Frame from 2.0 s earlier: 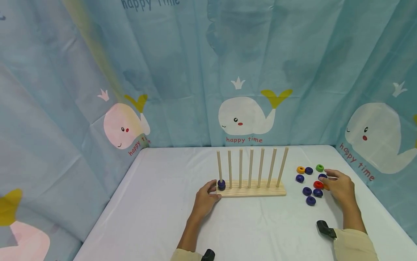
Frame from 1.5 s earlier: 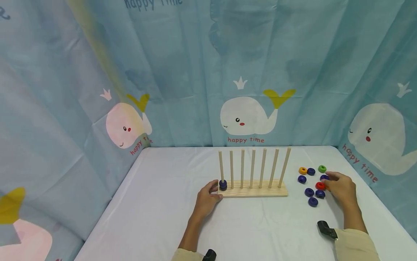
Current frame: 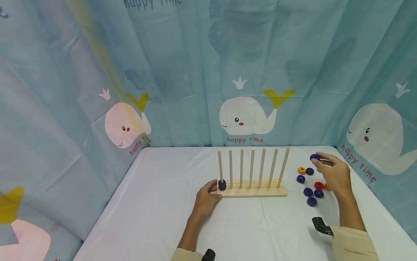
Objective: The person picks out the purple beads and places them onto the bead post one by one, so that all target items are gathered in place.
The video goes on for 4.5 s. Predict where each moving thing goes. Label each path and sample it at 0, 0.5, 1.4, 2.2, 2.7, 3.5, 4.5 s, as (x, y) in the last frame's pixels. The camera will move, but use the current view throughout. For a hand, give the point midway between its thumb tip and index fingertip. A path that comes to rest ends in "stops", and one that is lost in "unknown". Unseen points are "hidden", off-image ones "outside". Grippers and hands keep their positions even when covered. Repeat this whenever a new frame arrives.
purple bead: (315, 157) (308, 153) (302, 149) (294, 149) (282, 149) (258, 148) (237, 148)
right hand: (315, 156) (308, 152) (301, 150) (293, 150) (281, 151) (256, 150) (234, 149)

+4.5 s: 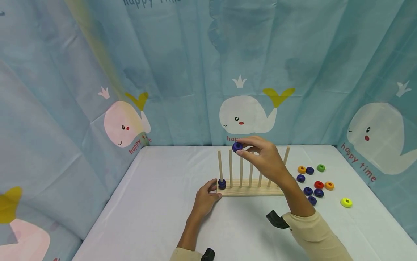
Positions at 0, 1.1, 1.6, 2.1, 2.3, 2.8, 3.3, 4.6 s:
purple bead: (237, 147) (225, 149) (221, 150) (220, 148) (219, 149) (222, 178) stops
right hand: (234, 148) (221, 150) (217, 151) (216, 149) (215, 149) (217, 149) (228, 149) (269, 155)

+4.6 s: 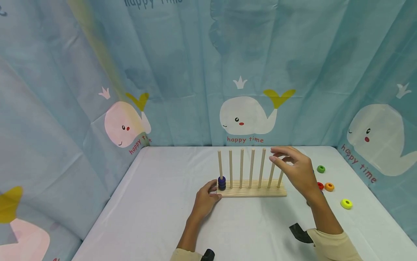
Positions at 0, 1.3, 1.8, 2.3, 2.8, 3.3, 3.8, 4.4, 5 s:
right hand: (269, 156) (303, 172) (316, 179) (318, 185) (316, 190) (315, 192) (314, 195) (315, 197) (315, 190)

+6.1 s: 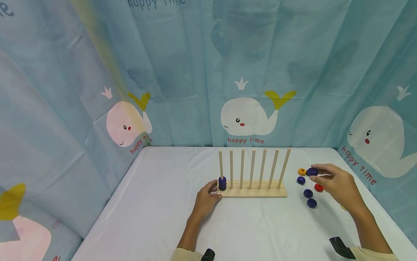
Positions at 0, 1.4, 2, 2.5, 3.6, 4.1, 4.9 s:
purple bead: (313, 172) (297, 154) (280, 149) (269, 147) (244, 148) (233, 149) (225, 150)
right hand: (310, 173) (295, 155) (279, 151) (266, 149) (240, 150) (229, 151) (221, 152)

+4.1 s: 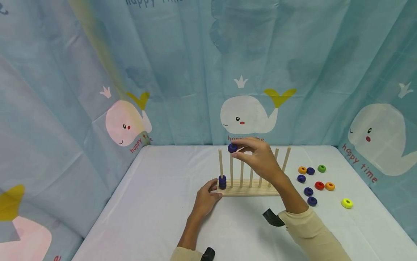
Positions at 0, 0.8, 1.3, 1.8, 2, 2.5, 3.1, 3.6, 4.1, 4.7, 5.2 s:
purple bead: (233, 148) (225, 149) (222, 148) (221, 148) (221, 148) (222, 175) stops
right hand: (228, 150) (221, 151) (218, 150) (216, 150) (216, 150) (219, 151) (232, 146) (250, 145) (268, 145) (284, 146) (293, 147)

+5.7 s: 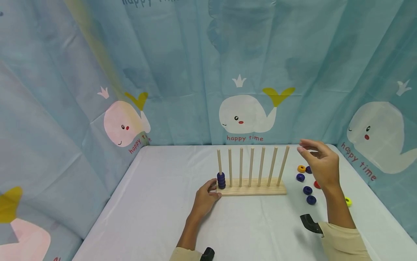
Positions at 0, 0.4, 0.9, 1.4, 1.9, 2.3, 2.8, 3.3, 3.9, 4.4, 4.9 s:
right hand: (299, 145) (305, 146) (309, 149) (313, 154) (310, 160) (309, 164) (307, 166) (307, 167) (306, 173) (305, 175) (305, 168)

